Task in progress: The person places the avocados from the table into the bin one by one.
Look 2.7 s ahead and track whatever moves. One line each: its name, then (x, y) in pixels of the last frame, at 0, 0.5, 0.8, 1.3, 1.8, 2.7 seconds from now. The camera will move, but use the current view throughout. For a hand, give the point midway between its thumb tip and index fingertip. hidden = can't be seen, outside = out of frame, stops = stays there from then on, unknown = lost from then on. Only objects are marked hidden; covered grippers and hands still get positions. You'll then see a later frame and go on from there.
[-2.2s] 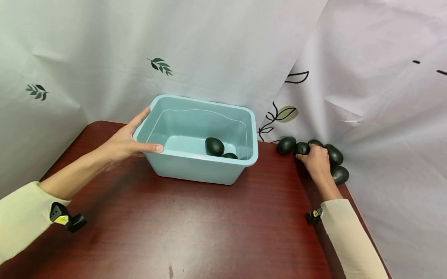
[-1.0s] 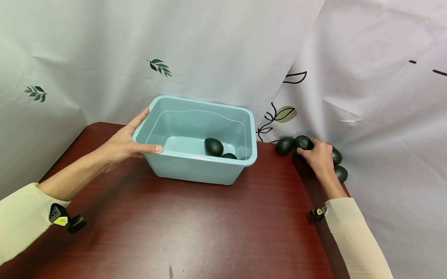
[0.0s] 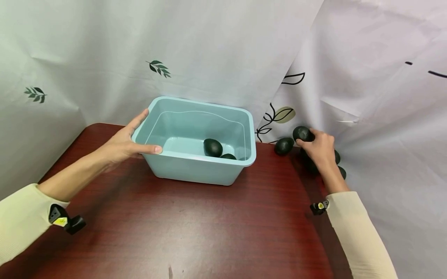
dark green avocado: (302, 135) (303, 129) (302, 126) (301, 121) (297, 118) (287, 114)
right hand: (304, 134) (304, 128) (303, 125) (302, 120) (298, 117) (288, 111)

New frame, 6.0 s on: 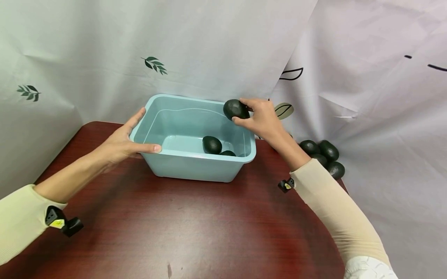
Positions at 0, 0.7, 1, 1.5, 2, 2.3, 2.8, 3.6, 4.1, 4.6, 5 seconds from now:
dark green avocado: (236, 110) (223, 151) stops
right hand: (232, 110) (240, 111) (246, 110) (257, 112) (269, 120) (273, 124) (279, 131) (282, 137) (282, 146) (285, 142) (285, 141)

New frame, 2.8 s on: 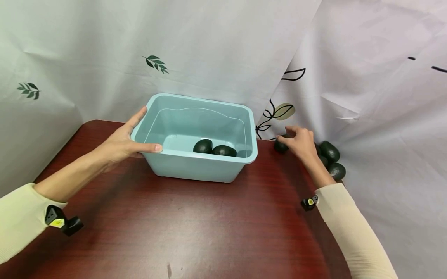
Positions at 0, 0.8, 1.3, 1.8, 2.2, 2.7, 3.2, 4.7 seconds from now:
dark green avocado: (282, 144) (283, 143) (283, 142) (286, 143) (286, 142) (289, 137) (293, 125) (274, 99)
right hand: (280, 132) (283, 138) (283, 146) (286, 142) (287, 141) (289, 135) (295, 124) (275, 99)

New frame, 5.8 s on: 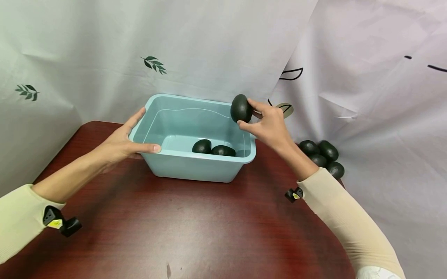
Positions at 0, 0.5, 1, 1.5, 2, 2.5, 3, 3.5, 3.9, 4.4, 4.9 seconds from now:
dark green avocado: (241, 109) (224, 139) stops
right hand: (240, 109) (237, 114) (246, 114) (256, 114) (265, 118) (275, 124) (285, 129) (292, 135) (300, 139) (310, 145) (315, 152)

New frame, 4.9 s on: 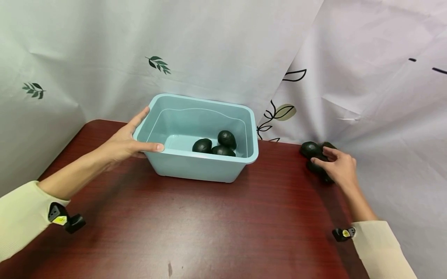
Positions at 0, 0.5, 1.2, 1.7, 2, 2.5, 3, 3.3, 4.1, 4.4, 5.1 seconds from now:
dark green avocado: (316, 164) (316, 164) (318, 163) (314, 162) (312, 163) (311, 160) (311, 152) (307, 145) (294, 130) (287, 125) (272, 114)
right hand: (318, 153) (319, 158) (317, 163) (313, 163) (313, 163) (312, 162) (311, 152) (308, 145) (295, 130) (288, 123) (272, 112)

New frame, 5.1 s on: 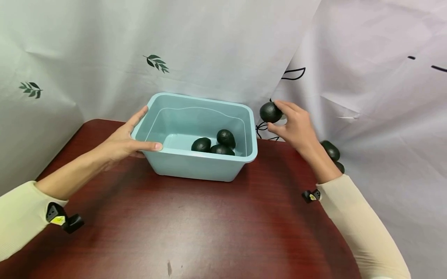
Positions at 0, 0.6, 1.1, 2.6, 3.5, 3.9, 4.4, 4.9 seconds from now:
dark green avocado: (271, 112) (256, 105) (241, 108) (232, 134) stops
right hand: (271, 111) (255, 104) (240, 106) (250, 115) (268, 118) (283, 125) (300, 134) (316, 146)

